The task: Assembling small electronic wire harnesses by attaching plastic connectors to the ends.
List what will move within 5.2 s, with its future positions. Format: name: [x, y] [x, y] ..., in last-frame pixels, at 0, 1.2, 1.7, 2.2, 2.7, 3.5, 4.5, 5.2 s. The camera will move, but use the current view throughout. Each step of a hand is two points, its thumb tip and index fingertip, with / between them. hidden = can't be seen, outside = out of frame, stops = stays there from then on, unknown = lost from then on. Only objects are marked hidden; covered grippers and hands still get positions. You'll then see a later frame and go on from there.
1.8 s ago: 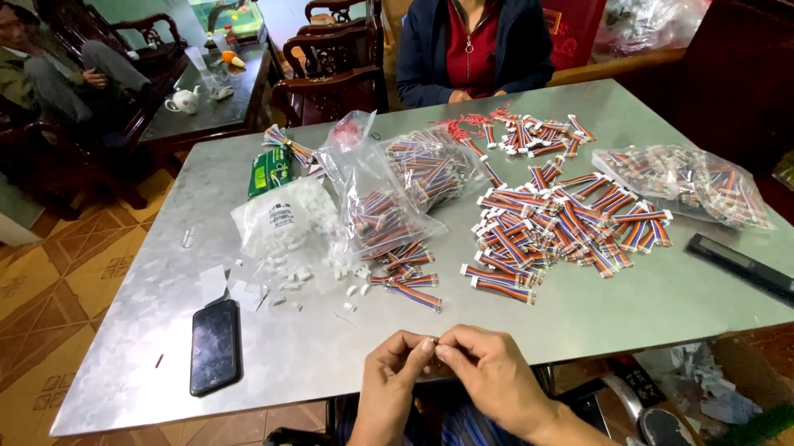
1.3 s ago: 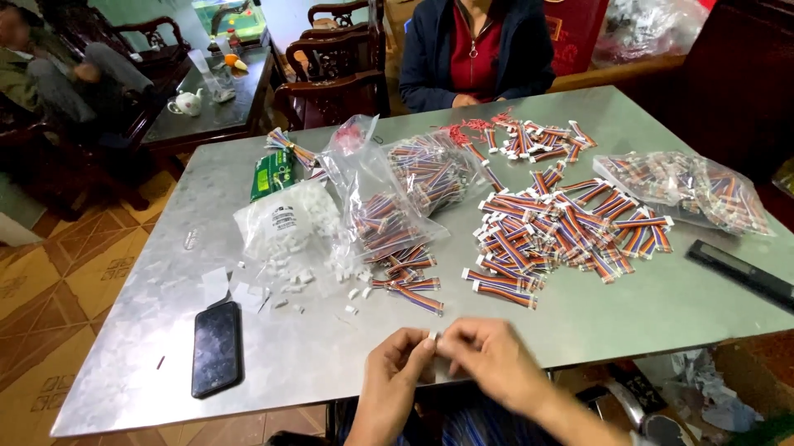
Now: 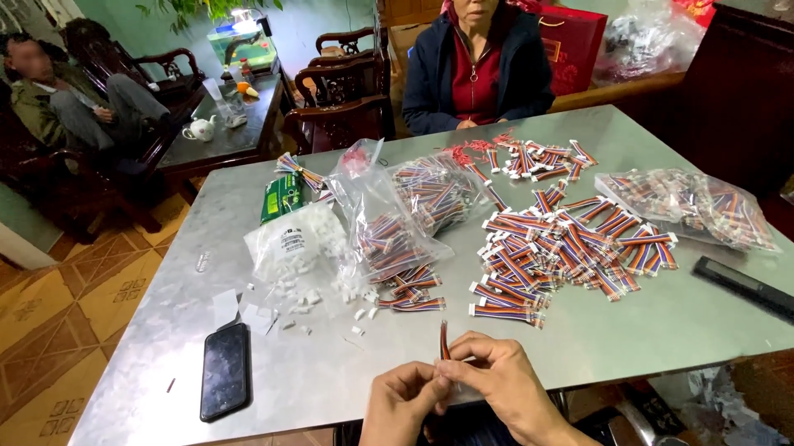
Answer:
multicolored ribbon wire harness: [444, 347] [437, 365] [453, 361] [442, 359] [445, 362] [448, 363] [452, 366] [439, 372]
small white plastic connector: [357, 331] [357, 331] [388, 341] [422, 353] [431, 357] [435, 361] [436, 364] [433, 370]
left hand: [450, 374]/[448, 392] [434, 365]/[432, 354] [352, 337]/[355, 334] [417, 349]/[425, 343] [426, 351]/[436, 345] [432, 362]/[439, 355] [434, 361]/[442, 360] [431, 356]/[435, 376]
right hand: [437, 366]/[442, 372] [438, 368]/[439, 380] [453, 362]/[457, 376] [445, 362]/[439, 369] [446, 362]/[441, 371] [448, 365]/[445, 375] [444, 370]/[443, 379] [436, 374]/[439, 388]

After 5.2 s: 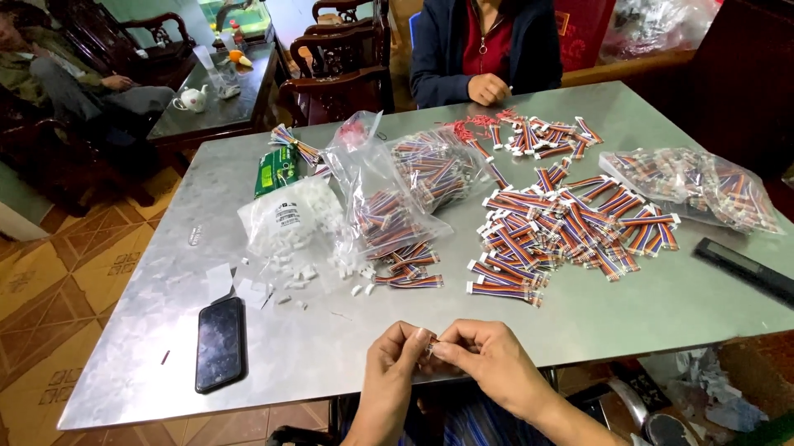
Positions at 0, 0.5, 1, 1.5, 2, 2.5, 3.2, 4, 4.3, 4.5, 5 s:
multicolored ribbon wire harness: [418, 282] [418, 282] [415, 277] [427, 295] [437, 316] [440, 362] [427, 336] [453, 322] [449, 325] [442, 327] [440, 332]
small white plastic connector: [356, 290] [356, 290] [356, 290] [356, 290] [356, 290] [356, 290] [356, 290] [395, 310] [411, 319] [422, 325] [428, 328]
left hand: [426, 330]/[430, 349] [426, 333]/[426, 354] [388, 322]/[392, 315] [420, 333]/[415, 322] [435, 347]/[431, 363] [430, 341]/[428, 331] [420, 324]/[418, 338] [368, 302]/[371, 304] [411, 325]/[414, 320] [415, 320]/[425, 307] [423, 323]/[430, 320]
right hand: [432, 348]/[434, 361] [432, 346]/[443, 362] [428, 284]/[436, 277] [419, 317]/[426, 323] [425, 336]/[428, 347] [423, 345]/[429, 358] [427, 342]/[427, 347] [453, 322]/[457, 335] [449, 325]/[453, 339] [446, 329]/[440, 340] [444, 332]/[439, 347]

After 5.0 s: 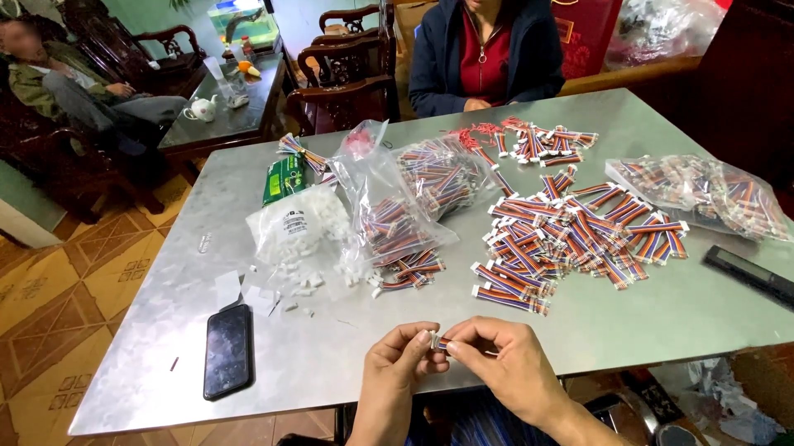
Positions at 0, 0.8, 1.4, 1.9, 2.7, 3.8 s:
left hand: [429, 334]/[437, 331] [437, 351]/[443, 338] [437, 347]/[446, 341] [433, 345]/[442, 341] [435, 338]/[435, 357] [421, 328]/[418, 311]
right hand: [450, 343]/[446, 358] [456, 349]/[457, 364] [449, 347]/[448, 360] [448, 351]/[447, 354] [439, 351]/[446, 369] [432, 296]/[434, 310]

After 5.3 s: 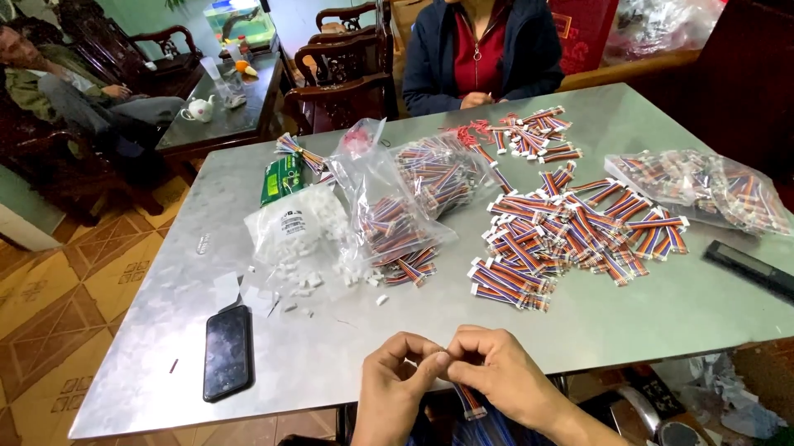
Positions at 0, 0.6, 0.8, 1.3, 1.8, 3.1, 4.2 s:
multicolored ribbon wire harness: [463, 389] [460, 382] [468, 384] [437, 340] [442, 339] [454, 330] [442, 343]
small white plastic connector: [382, 300] [382, 300] [382, 300] [382, 300] [382, 300] hidden [431, 339]
left hand: [447, 355]/[440, 360] [445, 347]/[440, 353] [446, 348]/[446, 349] [433, 333]/[430, 342] [437, 337]/[437, 339] [381, 305]/[378, 307] [427, 332]/[435, 328]
right hand: [442, 364]/[456, 376] [445, 358]/[456, 371] [445, 356]/[464, 371] [440, 345]/[443, 358] [442, 345]/[440, 352] [453, 333]/[457, 346] [445, 345]/[440, 356]

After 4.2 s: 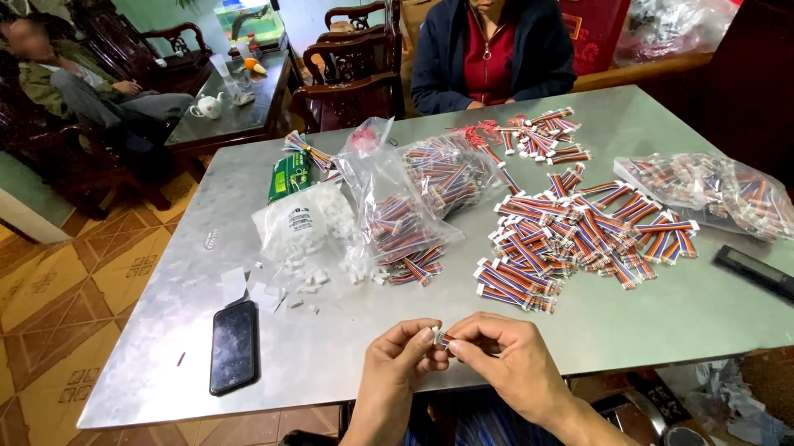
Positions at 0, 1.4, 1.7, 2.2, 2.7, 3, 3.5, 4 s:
multicolored ribbon wire harness: [448, 342] [453, 349] [455, 350] [456, 349] [449, 349] [445, 350] [476, 323] [514, 284]
small white plastic connector: [438, 337] [440, 349] [441, 348] [442, 347] [443, 347] [449, 335] [459, 319] [495, 283]
left hand: [433, 331]/[441, 327] [438, 350]/[444, 342] [439, 348]/[446, 345] [441, 346]/[445, 344] [439, 343]/[446, 350] [442, 343]/[445, 358] [435, 320]/[432, 299] [388, 316]/[396, 304]
right hand: [451, 344]/[445, 354] [453, 354]/[454, 367] [450, 353]/[447, 363] [450, 354]/[451, 362] [447, 354]/[452, 365] [443, 356]/[444, 369] [464, 324]/[468, 337] [502, 289]/[504, 279]

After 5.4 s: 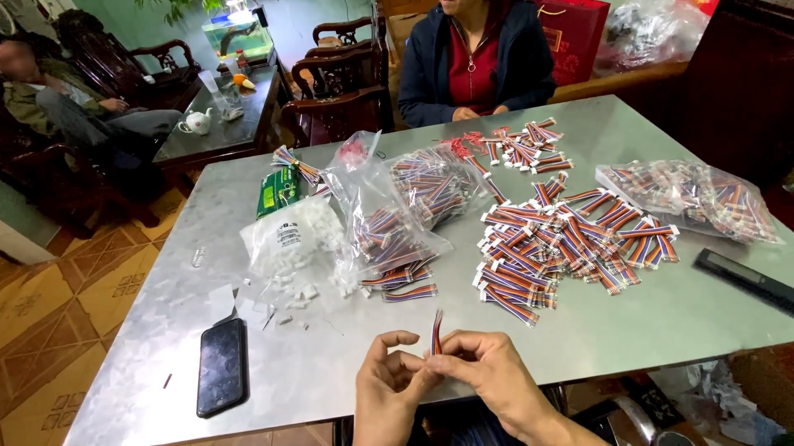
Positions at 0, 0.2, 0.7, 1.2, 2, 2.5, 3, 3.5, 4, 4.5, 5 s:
multicolored ribbon wire harness: [437, 337] [439, 347] [449, 381] [458, 402] [465, 395] [471, 394] [456, 338] [444, 346] [446, 347] [442, 352] [444, 355]
left hand: [438, 363]/[417, 341] [440, 374]/[420, 343] [436, 365]/[432, 353] [448, 363]/[445, 370] [448, 356]/[442, 356] [448, 355]/[444, 363] [356, 341]/[358, 317] [321, 333]/[319, 327] [425, 347]/[422, 339] [423, 343]/[435, 333] [424, 344]/[438, 338]
right hand: [426, 359]/[432, 370] [430, 353]/[436, 362] [436, 367]/[446, 380] [438, 373]/[458, 390] [444, 367]/[455, 383] [449, 369]/[460, 381] [455, 345]/[455, 354] [445, 349]/[453, 362] [447, 350]/[445, 359] [445, 353]/[441, 364] [445, 354]/[445, 367]

